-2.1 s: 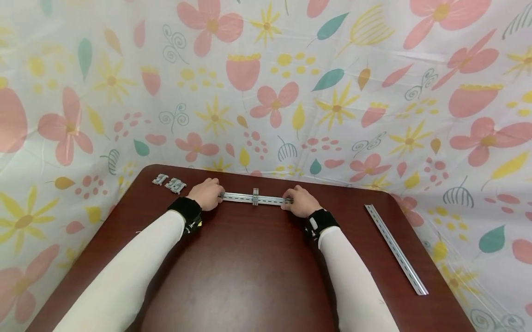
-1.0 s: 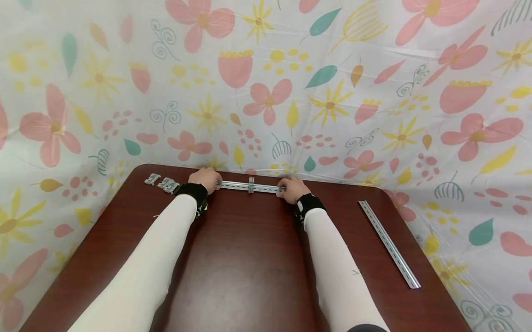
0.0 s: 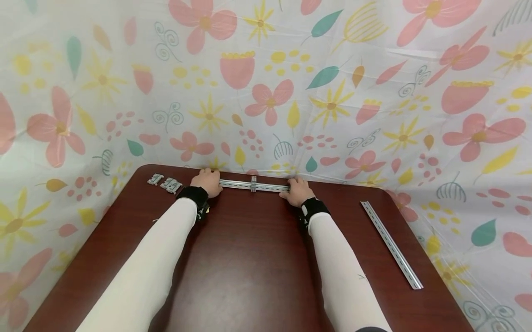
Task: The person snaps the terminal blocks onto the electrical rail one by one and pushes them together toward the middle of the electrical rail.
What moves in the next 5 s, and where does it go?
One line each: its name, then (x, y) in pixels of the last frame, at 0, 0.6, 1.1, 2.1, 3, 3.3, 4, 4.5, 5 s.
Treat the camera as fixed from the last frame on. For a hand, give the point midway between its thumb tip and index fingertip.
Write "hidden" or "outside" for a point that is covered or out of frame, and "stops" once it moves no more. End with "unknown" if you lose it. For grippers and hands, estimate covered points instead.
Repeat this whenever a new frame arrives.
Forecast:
slotted metal rail: (390, 243) (390, 243) (390, 243) (390, 243) (391, 242) (391, 242) (390, 240) (387, 237) (366, 226)
left hand: (228, 181) (257, 181) (293, 207) (342, 251) (350, 264) (349, 265) (349, 264) (348, 253) (339, 229)
right hand: (292, 187) (310, 194) (354, 212) (400, 240) (403, 251) (403, 250) (403, 248) (399, 245) (378, 235)

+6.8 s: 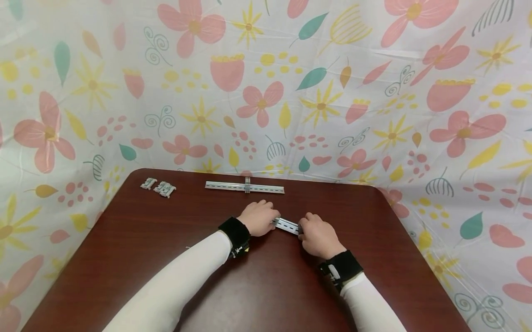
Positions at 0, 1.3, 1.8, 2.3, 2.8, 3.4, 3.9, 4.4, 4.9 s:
slotted metal rail: (289, 226) (253, 233) (245, 237) stops
left hand: (285, 224) (247, 236) (240, 238) (239, 241) (238, 242) (209, 202) (180, 186) (178, 190) (178, 192)
right hand: (310, 233) (273, 236) (267, 239) stops

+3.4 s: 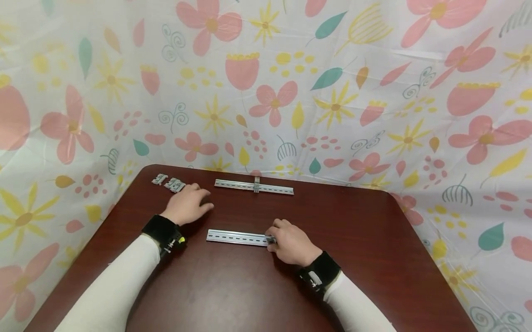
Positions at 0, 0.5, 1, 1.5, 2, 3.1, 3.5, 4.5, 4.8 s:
gray terminal block: (178, 187) (178, 187) (181, 185) (181, 185) (180, 186) (194, 183) (213, 190) (229, 197) (233, 200)
left hand: (218, 200) (191, 183) (188, 187) (188, 189) (186, 190) (204, 186) (223, 194) (238, 202) (241, 205)
right hand: (275, 244) (275, 244) (275, 244) (275, 244) (275, 244) (275, 244) (275, 244) (268, 232) (268, 221)

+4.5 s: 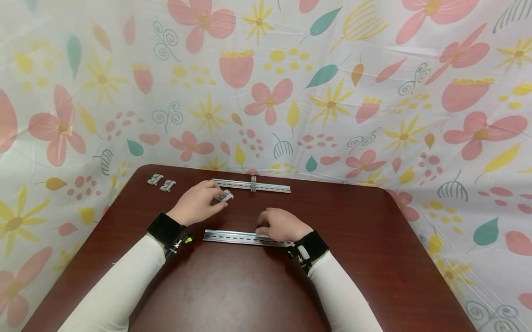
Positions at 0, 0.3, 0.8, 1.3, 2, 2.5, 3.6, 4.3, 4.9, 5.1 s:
gray terminal block: (224, 196) (229, 199) (239, 206) (245, 212) (249, 209) (250, 206) (247, 199) (251, 201) (252, 204) (253, 205)
left hand: (234, 202) (238, 204) (246, 211) (252, 217) (255, 215) (252, 212) (248, 203) (252, 203) (255, 209) (255, 213)
right hand: (265, 231) (265, 220) (260, 214) (260, 214) (263, 213) (263, 210) (264, 204) (262, 207) stops

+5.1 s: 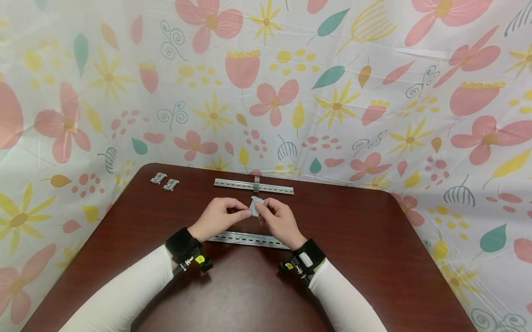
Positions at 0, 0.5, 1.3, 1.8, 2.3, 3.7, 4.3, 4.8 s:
gray terminal block: (257, 207) (257, 208) (257, 212) (250, 220) (248, 227) (246, 236) stops
left hand: (259, 214) (250, 235) (244, 239) (245, 239) (245, 238) (245, 239) (241, 239) (233, 238)
right hand: (266, 210) (268, 211) (268, 213) (261, 214) (259, 220) (257, 233) stops

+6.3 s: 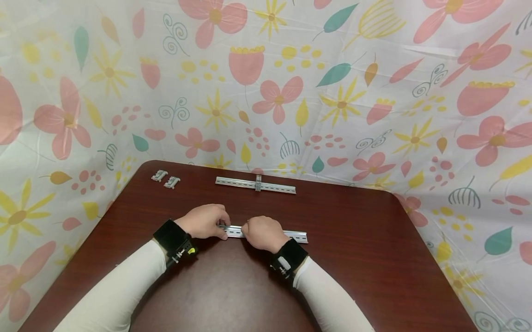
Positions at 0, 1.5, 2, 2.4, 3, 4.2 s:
gray terminal block: (172, 182) (172, 182) (176, 182) (178, 184) (179, 186) (205, 190)
left hand: (236, 235) (186, 190) (185, 186) (185, 189) (183, 194) (212, 193)

